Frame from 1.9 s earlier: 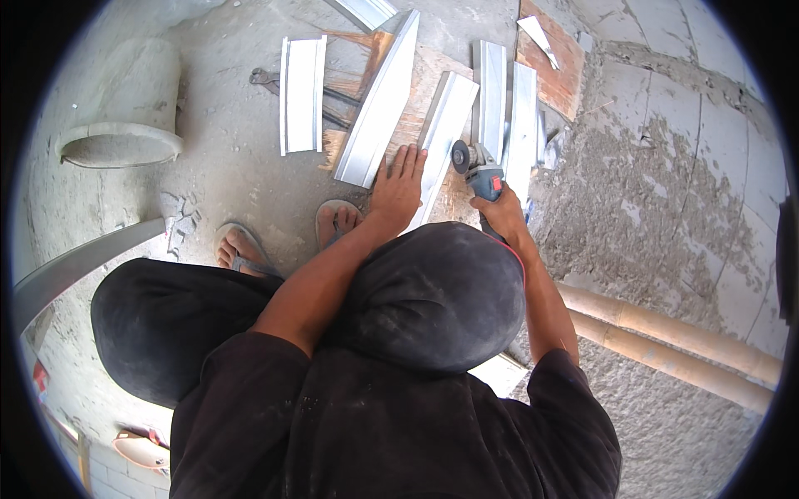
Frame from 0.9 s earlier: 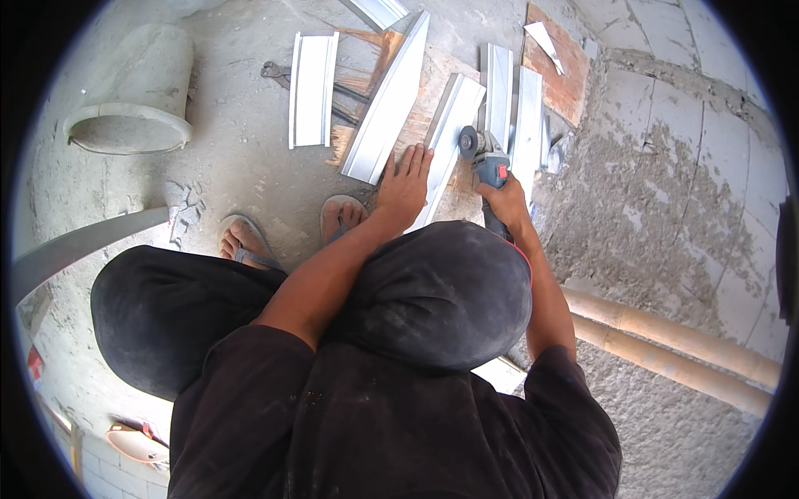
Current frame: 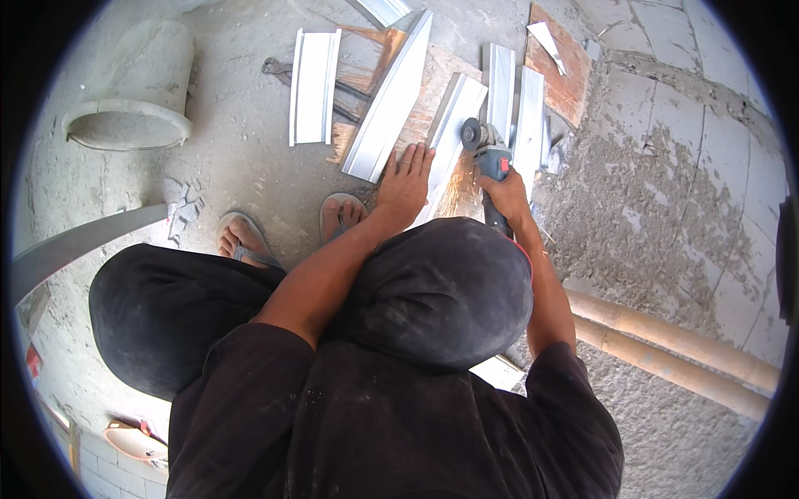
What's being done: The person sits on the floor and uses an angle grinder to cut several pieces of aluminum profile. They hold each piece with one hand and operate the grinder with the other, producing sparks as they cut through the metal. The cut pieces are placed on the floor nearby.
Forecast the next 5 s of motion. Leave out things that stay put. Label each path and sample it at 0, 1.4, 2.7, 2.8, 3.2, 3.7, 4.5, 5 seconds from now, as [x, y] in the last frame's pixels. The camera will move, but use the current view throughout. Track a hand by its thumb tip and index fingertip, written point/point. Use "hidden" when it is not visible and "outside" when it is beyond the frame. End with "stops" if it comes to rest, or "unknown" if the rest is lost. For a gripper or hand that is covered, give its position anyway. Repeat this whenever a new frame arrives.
blue-grey angle grinder: [494, 166] [496, 157] [499, 153] [499, 151] [498, 149] [501, 143] [500, 138] [501, 136]
right hand: [480, 178]/[489, 173] [484, 169]/[493, 162] [484, 163]/[493, 159] [484, 162]/[494, 158] [483, 160]/[493, 154] [485, 155]/[491, 147] [487, 146]/[496, 144] [488, 144]/[497, 142]

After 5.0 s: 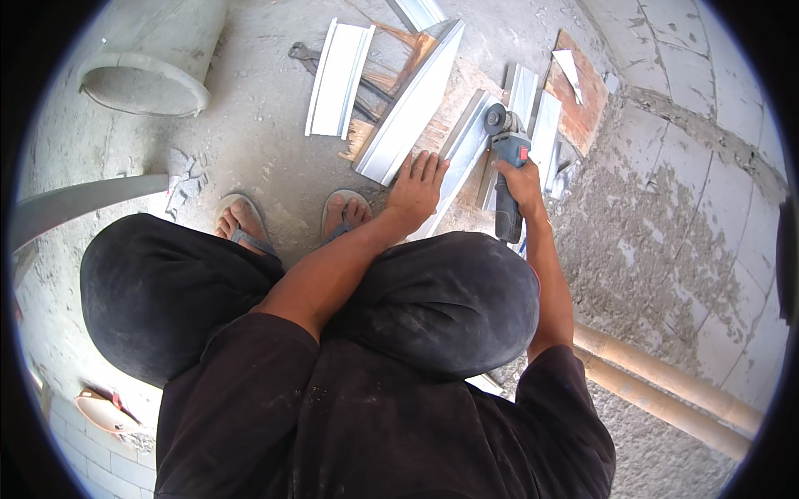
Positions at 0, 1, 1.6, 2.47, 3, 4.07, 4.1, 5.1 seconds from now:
blue-grey angle grinder: [511, 156] [512, 150] [514, 144] [513, 141] [534, 181] [508, 194] [505, 193] [479, 162]
silver metal channel profile: [461, 153] [461, 153] [461, 153] [461, 153] [464, 155] [418, 101] [415, 101] [406, 101]
right hand: [497, 162]/[506, 161] [499, 155]/[507, 155] [502, 150]/[510, 150] [500, 148]/[508, 147] [520, 180]/[522, 184] [490, 198]/[498, 190] [488, 198]/[496, 189] [463, 178]/[477, 158]

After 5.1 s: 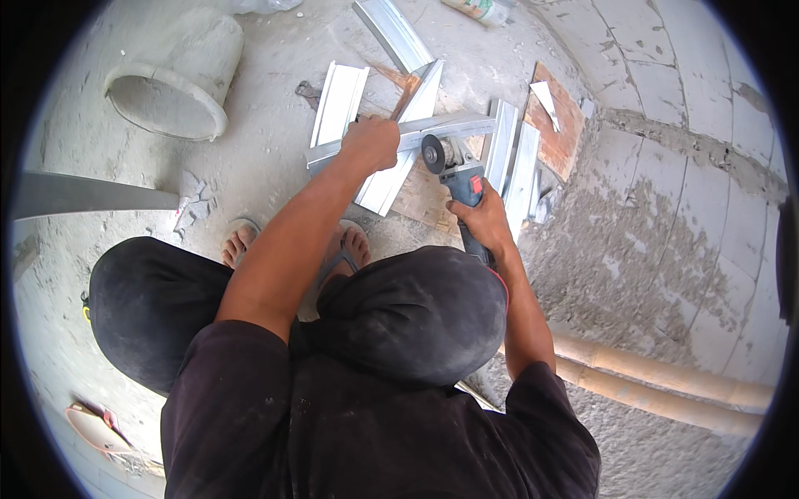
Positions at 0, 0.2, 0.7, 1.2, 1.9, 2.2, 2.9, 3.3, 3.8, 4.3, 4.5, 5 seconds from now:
blue-grey angle grinder: [466, 190] [466, 186] [466, 188] [467, 182] [468, 175] [468, 175] [467, 167] [475, 180] [461, 172] [460, 173] [469, 190] [512, 248]
silver metal channel profile: [399, 136] [400, 135] [401, 134] [402, 133] [404, 132] [404, 131] [406, 131] [403, 129] [400, 126] [397, 128] [395, 127] [415, 180]
right hand: [452, 205]/[464, 187] [452, 201]/[465, 183] [450, 202]/[464, 185] [452, 194]/[465, 176] [452, 189]/[464, 172] [452, 189]/[464, 172] [452, 180]/[465, 163] [457, 191]/[468, 175] [447, 185]/[459, 170] [446, 188]/[459, 171] [451, 198]/[460, 186] [496, 249]/[498, 250]

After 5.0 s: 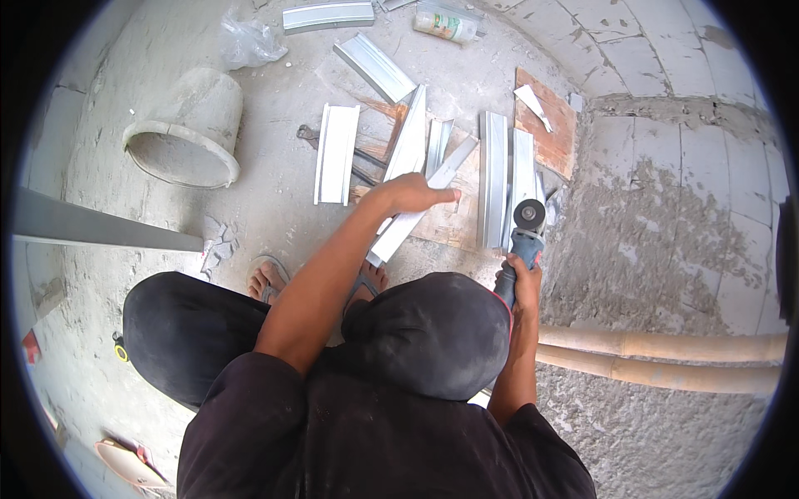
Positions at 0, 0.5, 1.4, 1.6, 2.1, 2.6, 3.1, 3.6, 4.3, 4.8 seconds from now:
blue-grey angle grinder: [524, 252] [519, 270] [502, 280] [505, 277] [531, 326] [532, 345] [515, 286] [514, 291] [494, 254] [494, 254]
silver metal channel profile: [422, 202] [385, 76] [400, 118] [401, 150] [402, 164] stops
silver metal channel profile: [493, 178] [493, 178] [493, 178] [493, 178] [490, 177] [498, 179] [476, 182] [465, 206] [458, 212] [457, 213]
left hand: [460, 196]/[418, 191] [429, 73]/[385, 59] [438, 133]/[385, 96] [432, 188]/[415, 146] [492, 213]/[461, 202] [494, 207]/[473, 207] [462, 220]/[444, 183] [438, 260]/[433, 214] [437, 238]/[438, 203] [437, 234]/[438, 204]
right hand: [509, 255]/[511, 256] [510, 269]/[508, 273] [492, 279]/[493, 278] [493, 275]/[495, 274] [521, 322]/[520, 323] [520, 344]/[520, 346] [502, 287]/[505, 287] [499, 293]/[507, 286] [482, 262]/[490, 255] [481, 263]/[491, 256]

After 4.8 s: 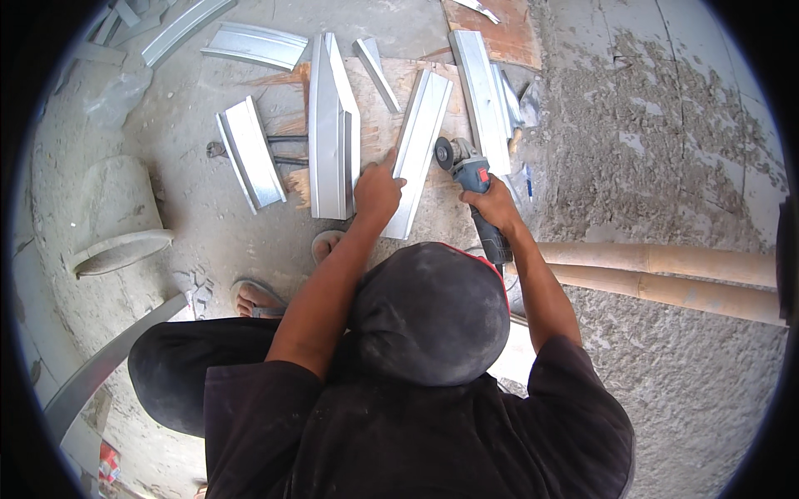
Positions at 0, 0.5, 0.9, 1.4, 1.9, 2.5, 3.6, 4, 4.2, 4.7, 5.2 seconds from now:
blue-grey angle grinder: [476, 181] [476, 183] [486, 185] [475, 177] [475, 170] [475, 167] [475, 165] [476, 160] [474, 161] [474, 150] [475, 147]
left hand: [402, 182]/[392, 149] [402, 182]/[392, 149] [426, 186]/[397, 134] [410, 175]/[389, 135] [412, 175]/[392, 135] stops
right hand: [462, 196]/[474, 183] [464, 197]/[474, 184] [473, 197]/[480, 188] [466, 193]/[476, 176] [467, 188]/[477, 171] [465, 184]/[476, 168] [465, 180]/[475, 168] [463, 174]/[474, 162] [462, 174]/[471, 164] [462, 165]/[471, 155] [461, 161]/[471, 152]

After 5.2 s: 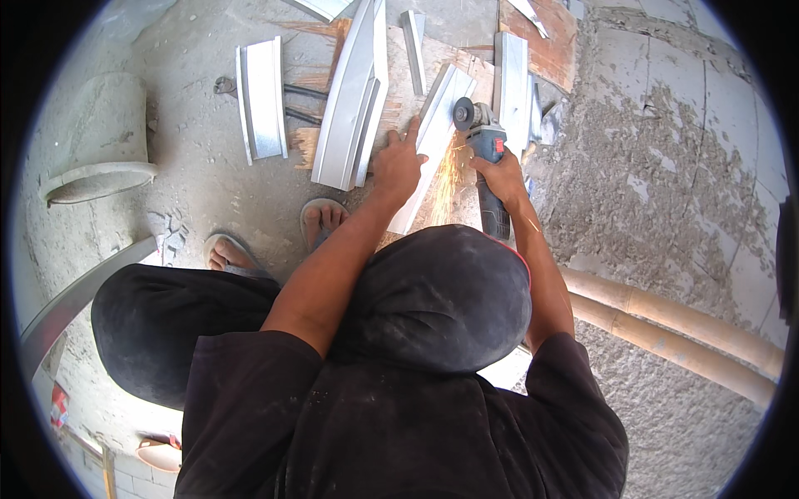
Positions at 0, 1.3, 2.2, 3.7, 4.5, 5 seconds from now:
blue-grey angle grinder: [489, 150] [490, 137] [491, 125] [495, 116] [520, 141] [529, 195]
silver metal channel profile: [429, 142] [431, 142] [432, 142] [437, 143] [437, 142] [436, 121]
left hand: [424, 158]/[414, 118] [426, 157]/[409, 139] [428, 159]/[410, 142] [430, 160]/[412, 143] [442, 183]/[418, 134] [424, 160]/[420, 124]
right hand: [473, 159]/[483, 153] [473, 146]/[483, 142] [477, 135]/[487, 133] [479, 124]/[493, 123] [505, 144]/[510, 144] [513, 200]/[519, 192]

